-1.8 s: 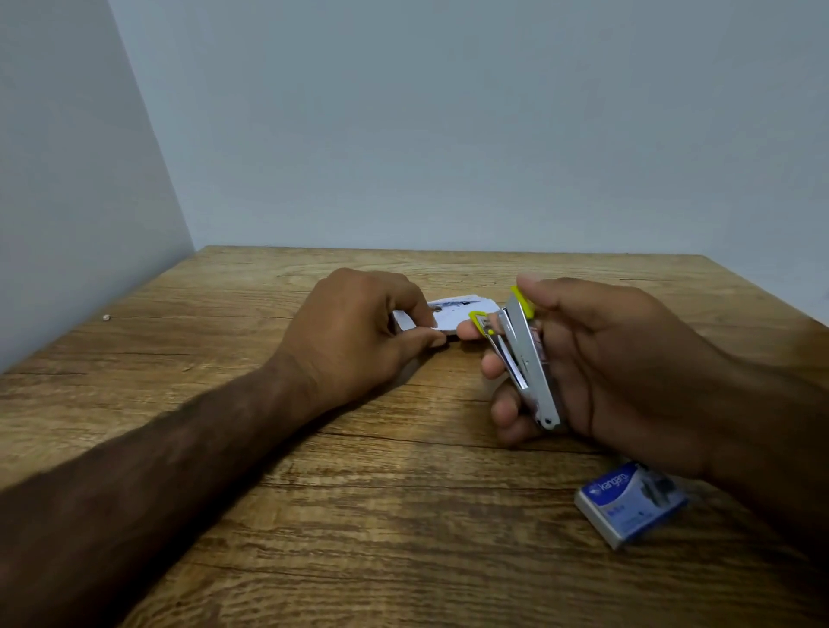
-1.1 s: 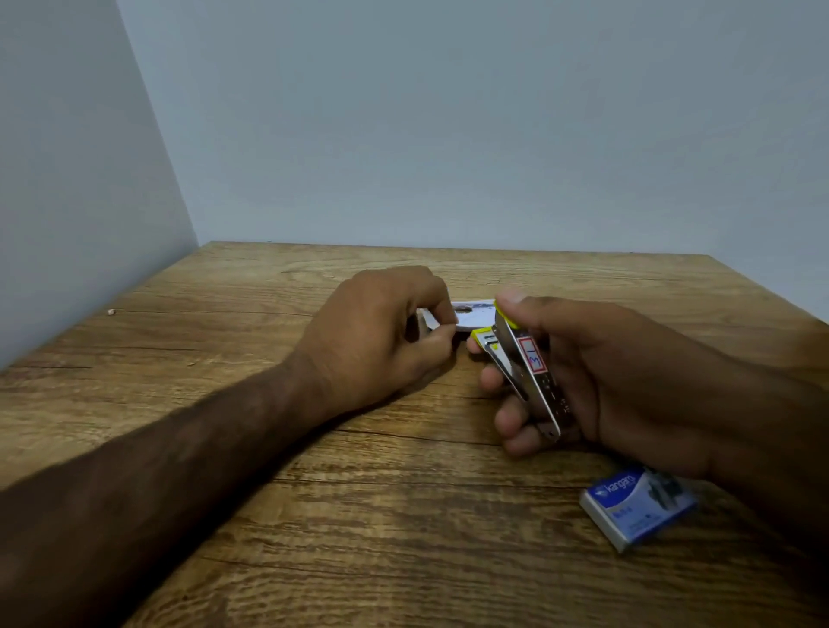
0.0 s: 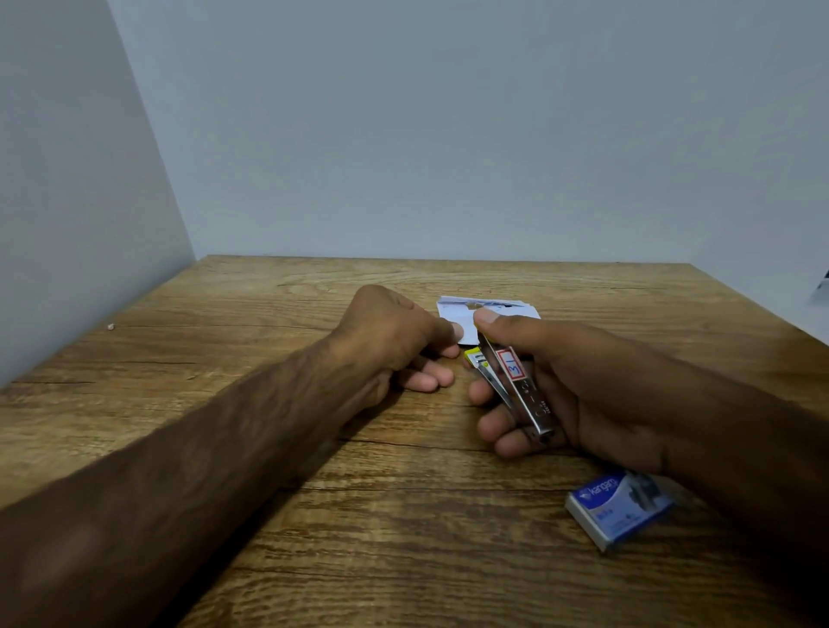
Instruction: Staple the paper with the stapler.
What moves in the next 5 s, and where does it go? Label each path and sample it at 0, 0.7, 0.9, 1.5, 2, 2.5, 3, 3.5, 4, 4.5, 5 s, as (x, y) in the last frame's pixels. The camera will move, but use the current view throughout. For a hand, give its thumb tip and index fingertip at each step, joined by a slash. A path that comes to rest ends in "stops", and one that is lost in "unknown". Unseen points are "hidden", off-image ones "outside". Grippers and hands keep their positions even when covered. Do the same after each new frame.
metal stapler with yellow tips: (516, 382) (508, 369) (503, 365) (515, 340) (518, 351) (524, 349) (524, 345) (529, 333) (528, 348) (506, 347) (513, 348)
folded white paper: (486, 315) (488, 247) (496, 230) (520, 184) (509, 197) (508, 196) (509, 194) (529, 171) (520, 205) (490, 208) (481, 219)
left hand: (460, 336)/(447, 339) (465, 313)/(472, 308) (474, 299)/(468, 293) (491, 294)/(487, 293) (487, 307)/(477, 306) (487, 278)/(473, 300) (484, 283)/(478, 307) (533, 300)/(537, 280) (530, 310)/(542, 311) (476, 262)/(501, 292) (467, 266)/(484, 291)
right hand: (468, 312)/(461, 376) (478, 305)/(454, 346) (476, 322)/(461, 332) (487, 321)/(494, 280) (486, 326)/(495, 290) (495, 312)/(497, 295) (496, 313)/(491, 288) (523, 293)/(490, 278) (503, 311)/(492, 308) (501, 316)/(469, 304) (491, 320)/(493, 305)

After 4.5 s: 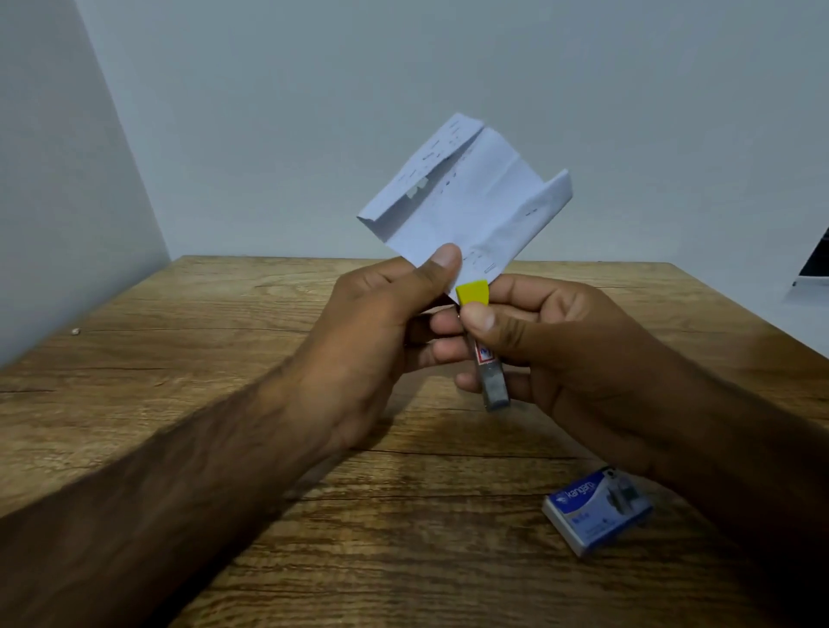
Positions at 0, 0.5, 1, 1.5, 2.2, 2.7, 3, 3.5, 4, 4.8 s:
metal stapler with yellow tips: (483, 347) (492, 348) (482, 386) (472, 407) (450, 444) (457, 447) stops
folded white paper: (466, 205) (457, 215) (425, 241) (436, 233) (464, 247) (458, 255) (489, 264) (569, 314) (635, 292) (653, 274)
left hand: (453, 260)/(478, 290) (444, 265)/(462, 289) (425, 282)/(424, 301) (425, 289)/(426, 293) (436, 312)/(440, 307) (431, 310)/(436, 309) (449, 302)/(456, 288) (557, 320)/(552, 319) (661, 331)/(631, 330) (645, 303)/(643, 274)
right hand: (476, 315)/(446, 303) (468, 319)/(471, 304) (453, 352)/(451, 352) (447, 375)/(433, 386) (407, 416)/(423, 409) (469, 344)/(473, 380) (587, 256)/(580, 287) (624, 323)/(595, 314) (680, 307)/(665, 287) (680, 308)/(659, 311)

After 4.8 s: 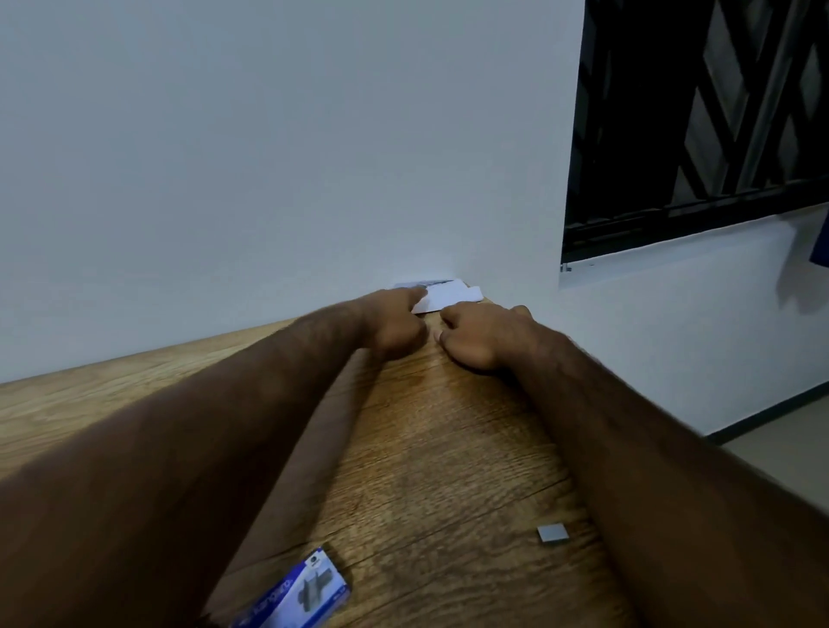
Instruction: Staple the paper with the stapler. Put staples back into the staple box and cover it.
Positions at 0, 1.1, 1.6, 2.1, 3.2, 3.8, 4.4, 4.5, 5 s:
blue staple box: (298, 596) (292, 612) (350, 613) (425, 599) (437, 607) (434, 604) (410, 619) (412, 624) outside
small strip of staples: (553, 533) (553, 533) (553, 533) (553, 533) (553, 533) (469, 556) hidden hidden hidden
left hand: (420, 329)/(423, 299) outside outside/(270, 582) outside/(372, 591) outside/(349, 625) outside/(347, 624) outside/(351, 623) outside/(351, 625) outside/(355, 618)
right hand: (447, 326)/(441, 331) outside/(279, 596) outside/(336, 600) outside/(411, 565) (604, 545)/(558, 507) outside/(427, 568) outside outside outside/(387, 588)

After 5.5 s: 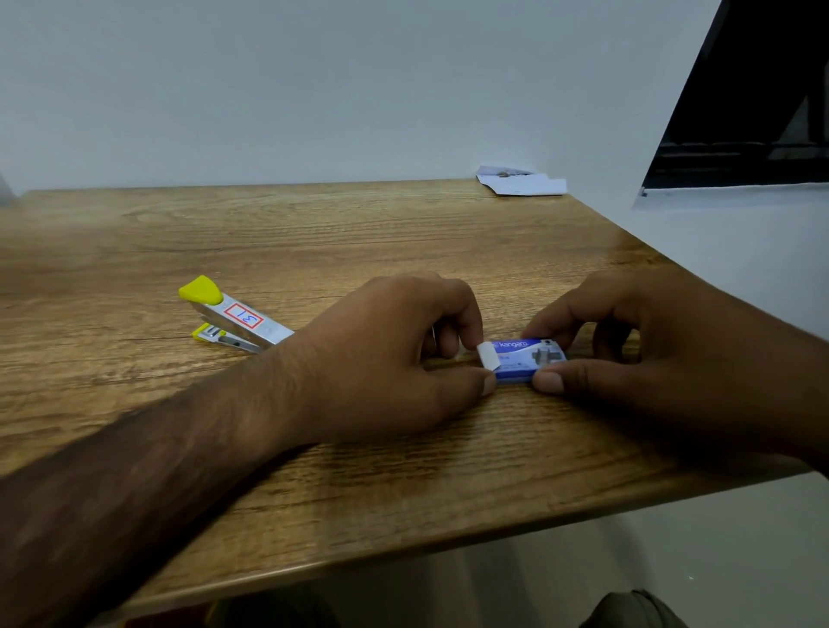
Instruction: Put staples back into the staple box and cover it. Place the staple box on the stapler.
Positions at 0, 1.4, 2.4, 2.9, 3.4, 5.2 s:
blue staple box: (525, 359) (548, 359) (538, 359) (624, 307) hidden hidden
left hand: (499, 379)/(483, 352) (520, 370)/(510, 358) (513, 374)/(494, 354) (396, 324)/(403, 292) unknown
right hand: (564, 380)/(509, 352) (591, 382)/(531, 324) (555, 383)/(528, 345) (655, 331)/(607, 302) unknown

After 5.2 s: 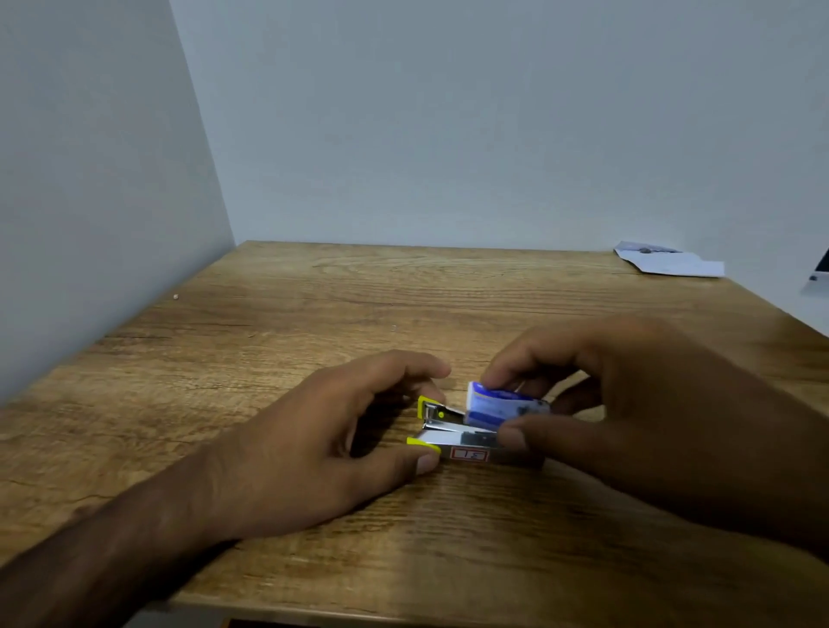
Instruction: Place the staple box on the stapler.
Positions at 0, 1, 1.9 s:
metal stapler with yellow tips: hidden (463, 343) (449, 237)
blue staple box: hidden (474, 335) (452, 230)

